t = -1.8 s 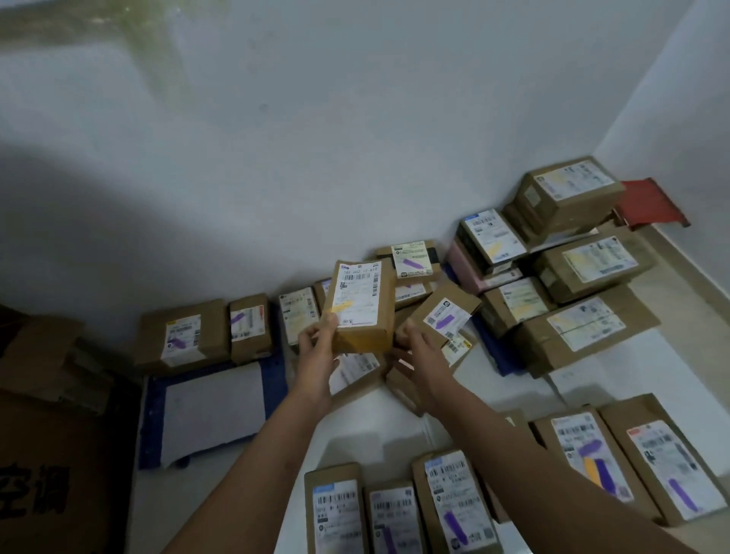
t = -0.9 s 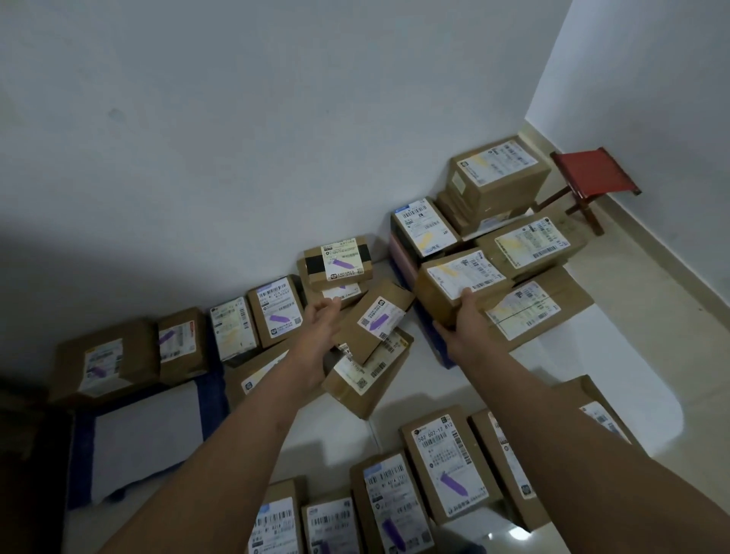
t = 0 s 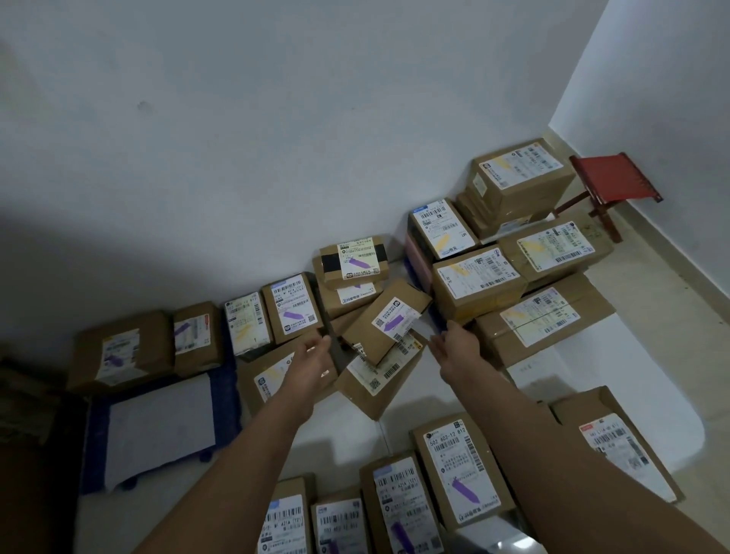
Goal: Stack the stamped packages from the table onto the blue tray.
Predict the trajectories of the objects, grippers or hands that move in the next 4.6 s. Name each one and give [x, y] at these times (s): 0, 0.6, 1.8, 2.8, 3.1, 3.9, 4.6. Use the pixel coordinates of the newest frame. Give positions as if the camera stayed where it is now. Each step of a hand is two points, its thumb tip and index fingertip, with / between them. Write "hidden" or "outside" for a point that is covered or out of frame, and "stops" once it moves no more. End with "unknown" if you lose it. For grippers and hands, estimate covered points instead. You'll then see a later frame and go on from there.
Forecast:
flat cardboard box with purple mark: [387, 322] [384, 320] [322, 333] [122, 389] [110, 361] [119, 339] [121, 339]
left hand: [328, 336]/[327, 337] [295, 360]/[293, 361] [255, 356]/[262, 358] [89, 415]/[97, 418] [62, 381]/[79, 386] [136, 372]/[120, 353] [238, 390]/[237, 360]
right hand: [445, 327]/[442, 327] [401, 313]/[403, 319] [350, 332]/[345, 337] [183, 372]/[191, 374] [199, 366]/[200, 365] [207, 373]/[214, 372] [303, 368]/[302, 366]

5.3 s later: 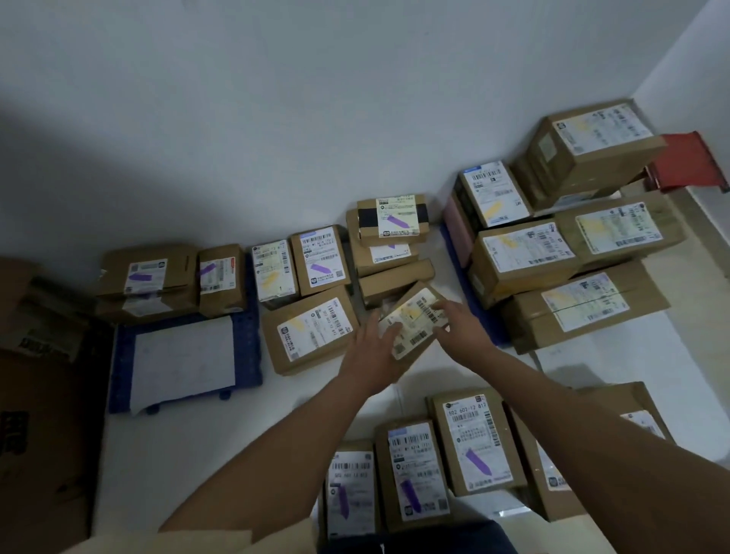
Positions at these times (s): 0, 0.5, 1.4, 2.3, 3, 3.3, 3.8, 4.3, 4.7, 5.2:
large cardboard box with yellowish label: [411, 323] [420, 316] [454, 221] [656, 212] [632, 206] [630, 209] [626, 198] stops
cardboard box with blue-corner label and yellow mark: [302, 472] [302, 472] [302, 472] [302, 472] [302, 472] [302, 472] [302, 472] [302, 472] [295, 483] [282, 486]
left hand: [405, 362]/[396, 318] [424, 345]/[404, 296] [457, 263]/[440, 199] [504, 222]/[488, 219] [488, 231]/[472, 230] [472, 239]/[457, 238] [373, 315]/[366, 313] [252, 472]/[250, 469] [268, 509]/[265, 491] [268, 520]/[260, 486]
right hand: [437, 328]/[434, 306] [453, 308]/[454, 293] [479, 220]/[480, 237] outside/[693, 246] [692, 198]/[655, 213] [682, 211]/[645, 228] [545, 300]/[529, 308] [357, 436]/[356, 437] [306, 478]/[295, 491] [301, 485]/[287, 504]

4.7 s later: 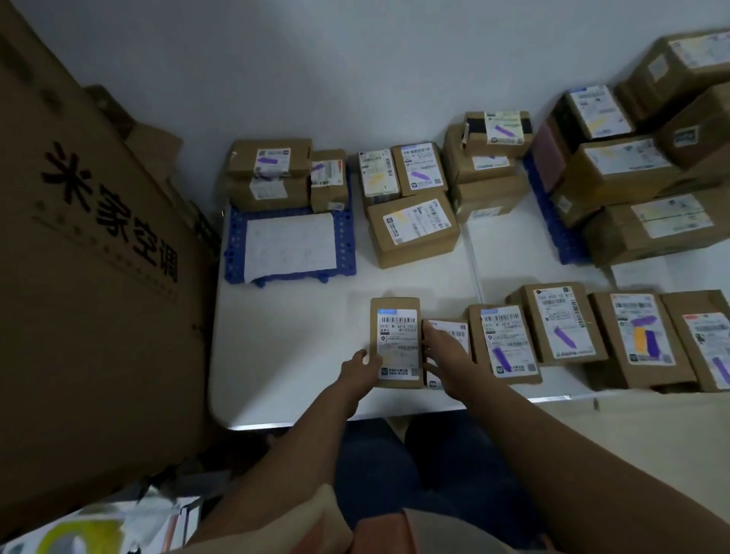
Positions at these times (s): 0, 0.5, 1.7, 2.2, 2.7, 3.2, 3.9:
cardboard box with blue-corner label and yellow mark: [396, 342] [389, 337] [378, 280] [467, 212] [581, 135] [625, 106] [627, 102]
left hand: [379, 352]/[366, 348] [384, 354]/[368, 337] [360, 292]/[352, 291] [469, 217]/[449, 220] [626, 116]/[575, 134] [662, 101]/[616, 102] [614, 132]/[587, 129]
right hand: [422, 320]/[407, 335] [415, 329]/[403, 341] [453, 296]/[436, 304] [563, 251]/[534, 255] [702, 158]/[662, 167] outside/[696, 131] [700, 138]/[661, 153]

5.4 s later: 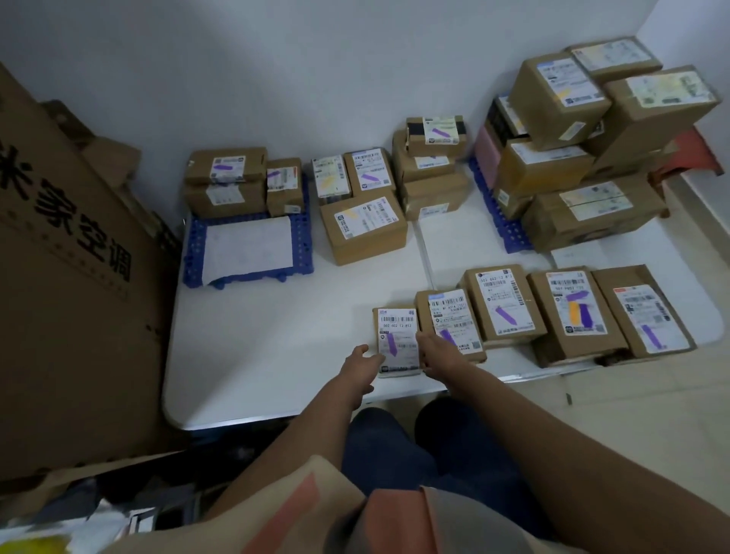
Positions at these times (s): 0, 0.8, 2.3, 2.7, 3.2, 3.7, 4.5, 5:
small cardboard box with purple mark: [397, 340] [388, 327] [236, 175] [283, 163] [277, 165] stops
wide cardboard box with yellow mark: [364, 225] [364, 225] [364, 225] [364, 225] [364, 225] [364, 225] [363, 219] [363, 244]
left hand: [380, 355]/[367, 345] [391, 345]/[369, 341] [227, 179]/[232, 194] [233, 166]/[238, 178] [232, 186]/[234, 193] [240, 192]/[242, 199] [331, 224]/[317, 232] [337, 246]/[325, 255]
right hand: [419, 336]/[418, 345] [411, 323]/[407, 338] [282, 150]/[290, 168] [285, 159]/[293, 177] [284, 174]/[288, 179] [296, 168]/[301, 176] [396, 204]/[398, 214] [407, 225]/[407, 242]

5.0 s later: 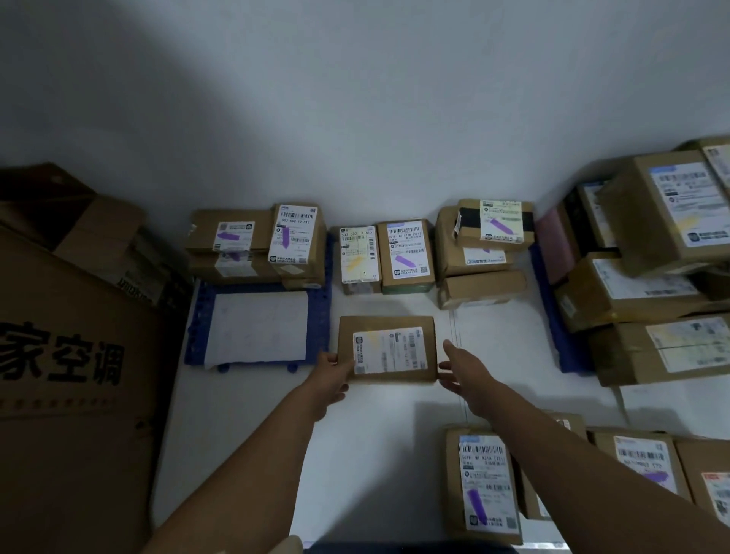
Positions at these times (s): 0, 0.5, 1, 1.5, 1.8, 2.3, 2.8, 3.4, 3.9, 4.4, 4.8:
wide cardboard box with yellow mark: [388, 348] [375, 369] [379, 360] [407, 383] [446, 399] [504, 417] [607, 397] outside outside stops
left hand: [357, 359]/[342, 359] [334, 381]/[329, 383] [319, 372]/[324, 382] [327, 361]/[334, 368] [368, 359]/[361, 356] [470, 392]/[472, 403] [589, 383]/[559, 375] [603, 344]/[578, 344] [607, 346]/[583, 348] [569, 360]/[551, 362] [471, 422]/[453, 412]
right hand: [445, 342]/[441, 354] [432, 358]/[421, 377] [414, 357]/[433, 350] [467, 345]/[449, 353] [519, 368]/[495, 372] [593, 380]/[553, 376] [657, 409]/[608, 399] outside outside outside/[729, 396] [587, 427]/[565, 436]

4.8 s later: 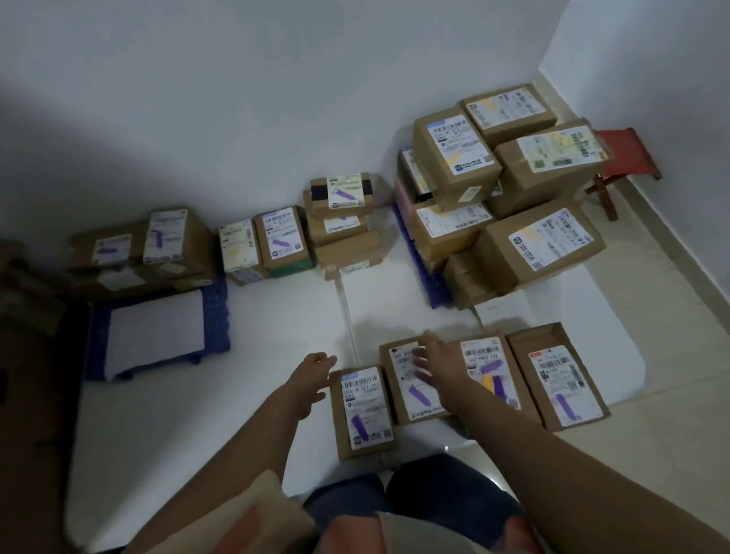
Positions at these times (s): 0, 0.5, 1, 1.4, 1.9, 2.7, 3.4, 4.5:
cardboard box with blue-corner label and purple mark: [363, 410] [362, 411] [347, 411] [323, 406] [272, 402] [65, 348] [55, 315] [95, 315]
left hand: [337, 357]/[330, 357] [344, 415]/[328, 407] [342, 421]/[322, 398] [315, 422]/[290, 396] [278, 408]/[260, 384] [82, 351]/[82, 360] [101, 326]/[110, 328] [343, 381]/[338, 377]
right hand: [423, 335]/[413, 348] [372, 381]/[372, 383] [365, 383]/[364, 399] [339, 368]/[334, 387] [302, 361]/[295, 385] [169, 268]/[184, 279] [181, 284]/[190, 299] [431, 332]/[427, 345]

